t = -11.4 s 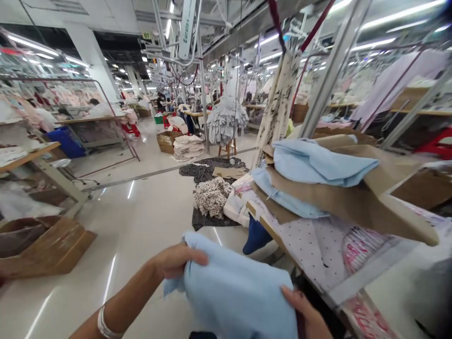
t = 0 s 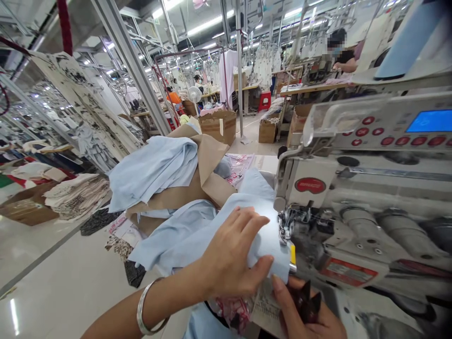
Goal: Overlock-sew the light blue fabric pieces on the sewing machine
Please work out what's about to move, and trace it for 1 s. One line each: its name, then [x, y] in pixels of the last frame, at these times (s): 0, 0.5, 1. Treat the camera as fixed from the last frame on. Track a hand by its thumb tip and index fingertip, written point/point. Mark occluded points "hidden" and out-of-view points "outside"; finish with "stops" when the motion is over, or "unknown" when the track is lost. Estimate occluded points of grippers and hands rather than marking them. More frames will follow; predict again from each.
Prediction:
light blue fabric piece: [219, 231] [206, 223] [214, 229]
left hand: [270, 256]/[273, 225] [270, 219]/[271, 200] outside

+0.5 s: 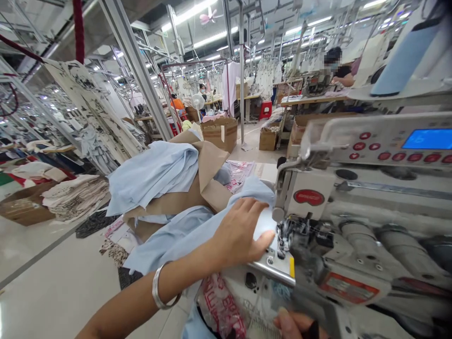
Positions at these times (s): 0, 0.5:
light blue fabric piece: [205, 231] [212, 238]
left hand: [270, 229]/[271, 210] outside

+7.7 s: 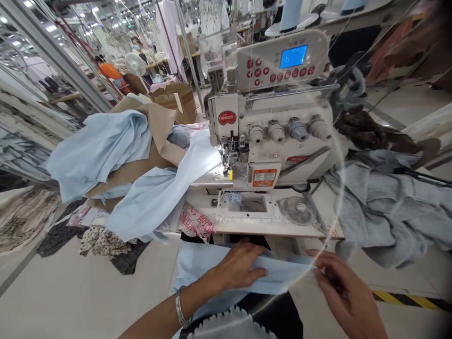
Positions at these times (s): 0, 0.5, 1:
light blue fabric piece: [265, 273] [205, 317] [148, 222]
left hand: [265, 276]/[266, 256] [165, 307]/[153, 318] [122, 159]/[127, 158]

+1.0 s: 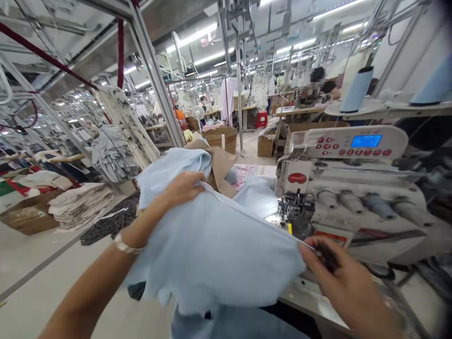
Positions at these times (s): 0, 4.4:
light blue fabric piece: [215, 250] [220, 219]
left hand: [205, 189]/[208, 188] [266, 299]/[275, 303]

